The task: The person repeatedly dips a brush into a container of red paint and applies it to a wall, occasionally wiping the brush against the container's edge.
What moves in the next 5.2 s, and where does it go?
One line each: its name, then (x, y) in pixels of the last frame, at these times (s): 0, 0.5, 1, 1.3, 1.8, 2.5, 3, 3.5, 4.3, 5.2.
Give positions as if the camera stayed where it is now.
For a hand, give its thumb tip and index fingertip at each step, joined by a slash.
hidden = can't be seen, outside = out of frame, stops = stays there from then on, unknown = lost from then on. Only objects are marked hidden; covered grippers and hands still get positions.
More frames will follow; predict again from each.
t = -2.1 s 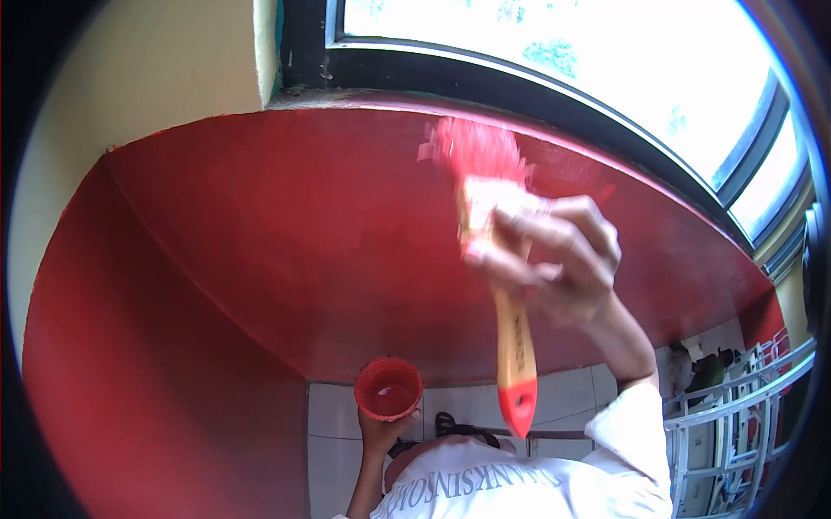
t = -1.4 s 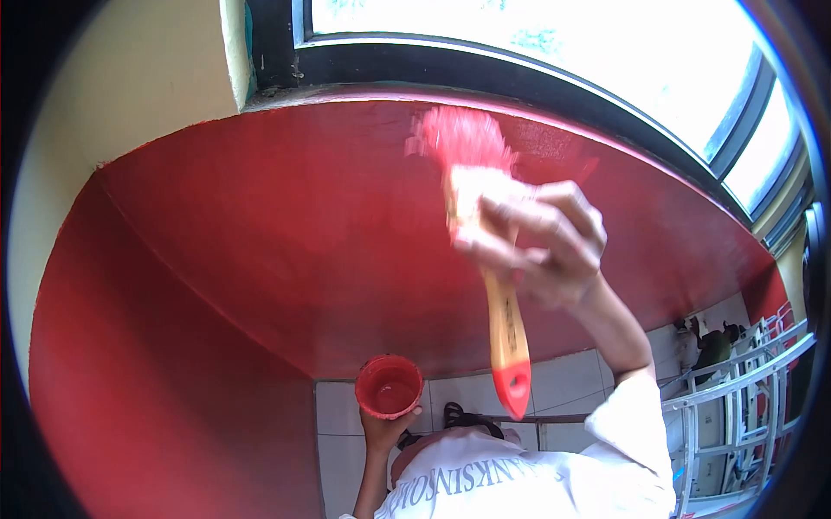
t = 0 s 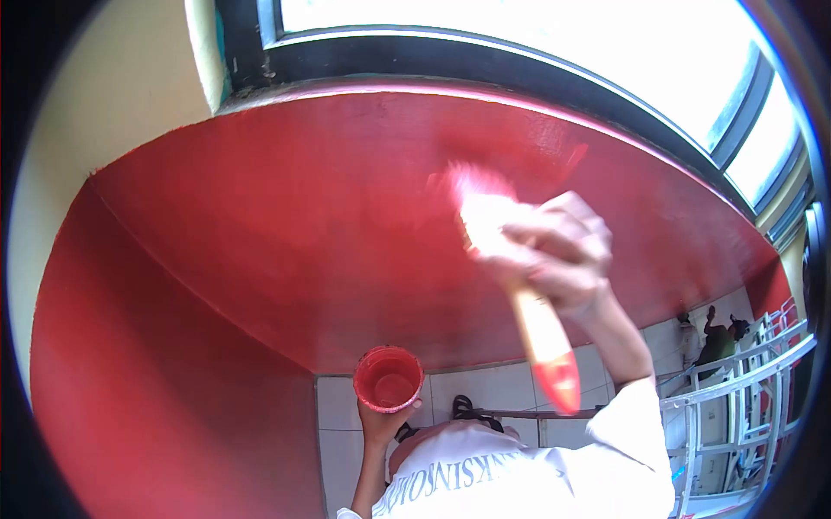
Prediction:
wooden paintbrush with red tip: (514, 275) (553, 238) (527, 301) (552, 265) (586, 292) (600, 290) (662, 256) (647, 234) (661, 244) (597, 250)
small red paint container: (388, 380) (412, 369) (409, 365) (417, 367) (423, 365) (428, 362) (432, 351) (449, 345) (439, 335) (429, 343)
left hand: (424, 403)/(380, 364) (445, 390)/(403, 354) (441, 383)/(408, 351) (446, 387)/(412, 353) (458, 386)/(419, 349) (461, 382)/(423, 347) (470, 372)/(427, 337) (483, 366)/(445, 331) (472, 359)/(433, 323) (464, 363)/(425, 330)
right hand: (491, 257)/(478, 253) (538, 229)/(531, 220) (532, 289)/(517, 288) (556, 259)/(543, 255) (577, 285)/(574, 278) (591, 284)/(588, 279) (633, 235)/(643, 226) (639, 231)/(643, 217) (649, 235)/(658, 222) (587, 252)/(587, 240)

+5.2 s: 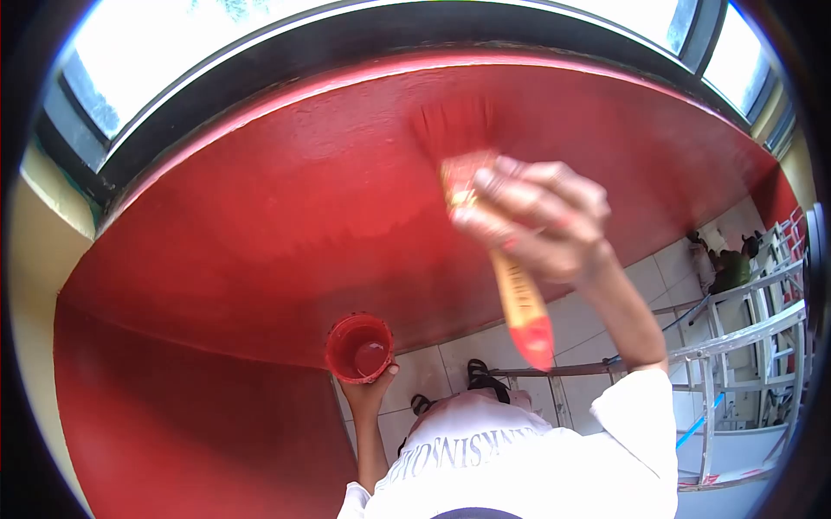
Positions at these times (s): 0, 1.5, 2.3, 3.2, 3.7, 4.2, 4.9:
wooden paintbrush with red tip: (491, 234) (378, 337) (386, 325) (397, 246) (493, 243) (545, 249) (506, 237)
small red paint container: (360, 349) (324, 390) (323, 397) (339, 389) (349, 388) (359, 381) (386, 362)
left hand: (399, 365)/(356, 336) (354, 406)/(320, 379) (355, 415)/(322, 385) (373, 406)/(335, 376) (381, 400)/(349, 377) (393, 395)/(358, 370) (423, 383)/(383, 350)
right hand: (483, 235)/(463, 228) (384, 333)/(365, 330) (402, 321)/(374, 318) (388, 227)/(356, 224) (453, 213)/(440, 201) (502, 222)/(504, 211) (505, 230)/(491, 219)

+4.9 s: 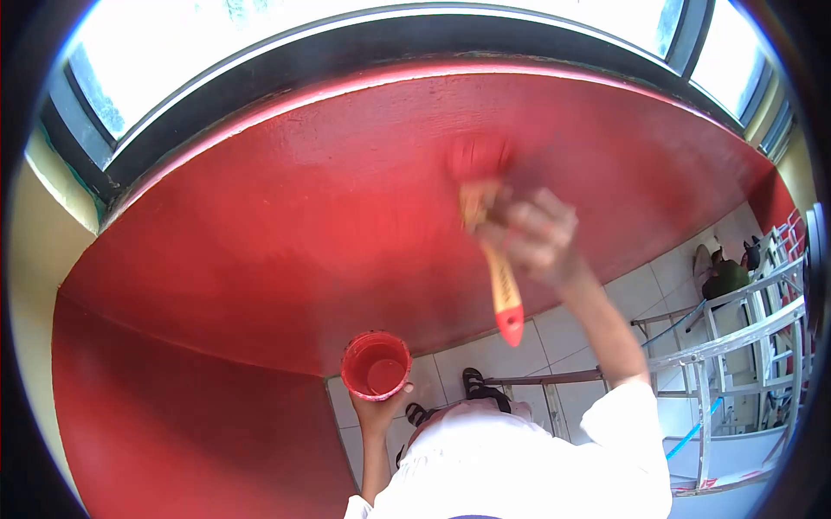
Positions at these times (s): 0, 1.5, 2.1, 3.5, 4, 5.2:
wooden paintbrush with red tip: (490, 240) (545, 271) (458, 367) (582, 201) (555, 217) (515, 293)
small red paint container: (377, 366) (436, 362) (451, 372) (434, 365) (415, 368) (397, 380)
left hand: (413, 386)/(374, 354) (470, 378)/(423, 343) (478, 388)/(432, 352) (466, 377)/(428, 354) (442, 380)/(410, 358) (442, 389)/(390, 367)
right hand: (490, 234)/(475, 223) (525, 285)/(523, 265) (452, 377)/(442, 367) (572, 196)/(564, 185) (554, 218)/(544, 208) (517, 288)/(507, 282)

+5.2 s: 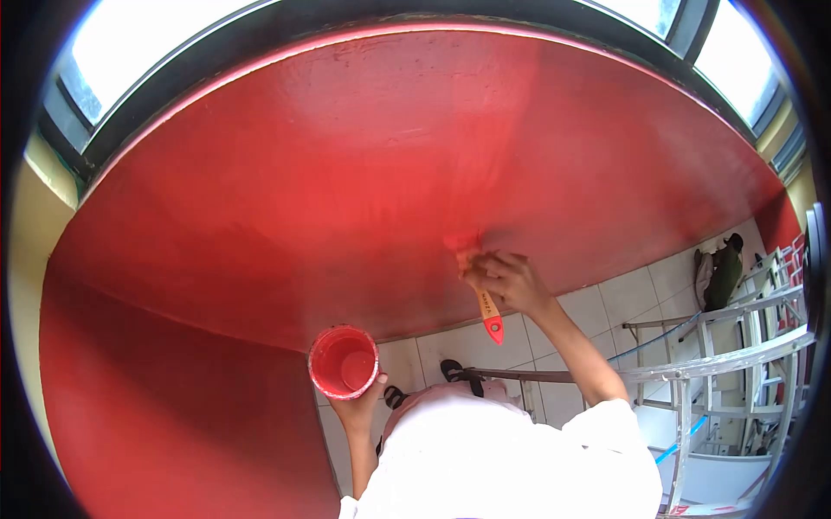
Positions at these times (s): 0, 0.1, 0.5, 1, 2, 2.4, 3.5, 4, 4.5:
wooden paintbrush with red tip: (476, 283) (496, 279) (471, 293) (467, 290) (530, 172) (472, 270) (445, 308) (446, 264) (458, 228)
right hand: (480, 277)/(468, 270) (485, 284)/(476, 271) (476, 291)/(461, 285) (471, 285)/(455, 279) (512, 156)/(503, 138) (464, 271)/(449, 254) (446, 301)/(430, 292) (449, 252)/(435, 251) (443, 207)/(424, 191)

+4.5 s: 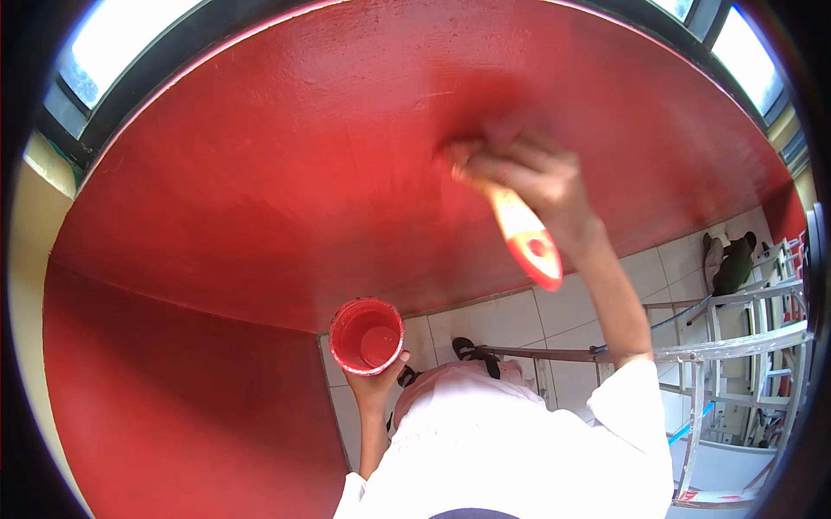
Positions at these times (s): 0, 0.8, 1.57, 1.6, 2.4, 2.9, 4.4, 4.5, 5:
wooden paintbrush with red tip: (500, 201) (533, 232) (641, 174) (620, 173) (513, 263) (499, 248) (369, 351) (367, 359) (375, 302)
small red paint container: (366, 336) (366, 335) (388, 320) (390, 318) (391, 314) (386, 317) (379, 363) (377, 365) (368, 347)
left hand: (408, 353)/(365, 321) (402, 346)/(365, 319) (433, 338)/(387, 303) (437, 338)/(389, 303) (426, 334)/(385, 302) (429, 334)/(372, 301) (411, 369)/(353, 350) (408, 372)/(350, 354) (400, 350)/(346, 336)
right hand: (482, 179)/(466, 161) (506, 219)/(504, 204) (593, 155)/(605, 138) (592, 151)/(604, 132) (514, 254)/(501, 248) (494, 250)/(492, 241) (372, 364)/(357, 356) (369, 372)/(355, 364) (368, 314)/(363, 294)

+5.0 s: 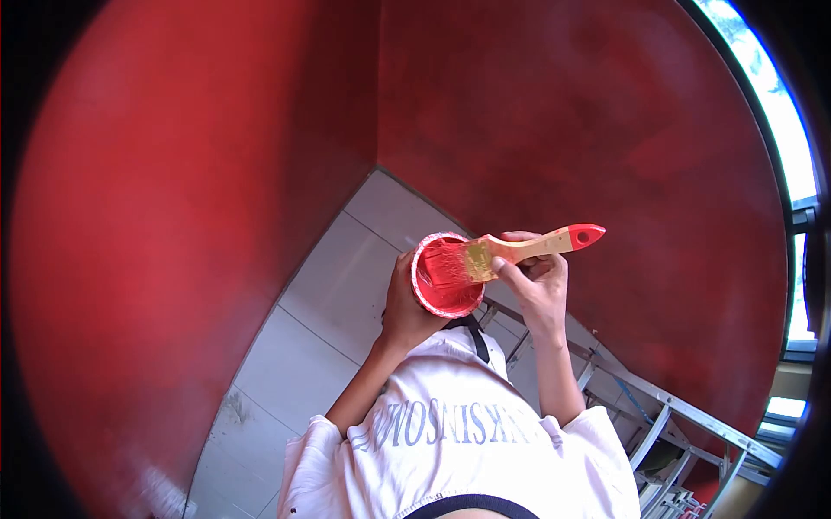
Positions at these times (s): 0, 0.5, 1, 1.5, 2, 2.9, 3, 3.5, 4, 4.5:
wooden paintbrush with red tip: (509, 253) (510, 206) (536, 114) (451, 111) (455, 53) (419, 104) (441, 62) (435, 126) (441, 116) (453, 109)
small red paint container: (448, 275) (467, 224) (431, 184) (364, 233) (362, 233) (369, 243) stops
left hand: (474, 305)/(436, 245) (480, 250)/(448, 198) (453, 206)/(418, 161) (388, 248)/(352, 217) (388, 247)/(348, 216) (394, 259)/(360, 227) stops
right hand: (495, 258)/(502, 233) (521, 203)/(508, 193) (534, 113)/(535, 102) (460, 111)/(452, 106) (460, 49)/(449, 44) (431, 95)/(417, 90) (449, 59)/(438, 53) (440, 128)/(429, 121) (452, 107)/(445, 100) (466, 109)/(445, 98)

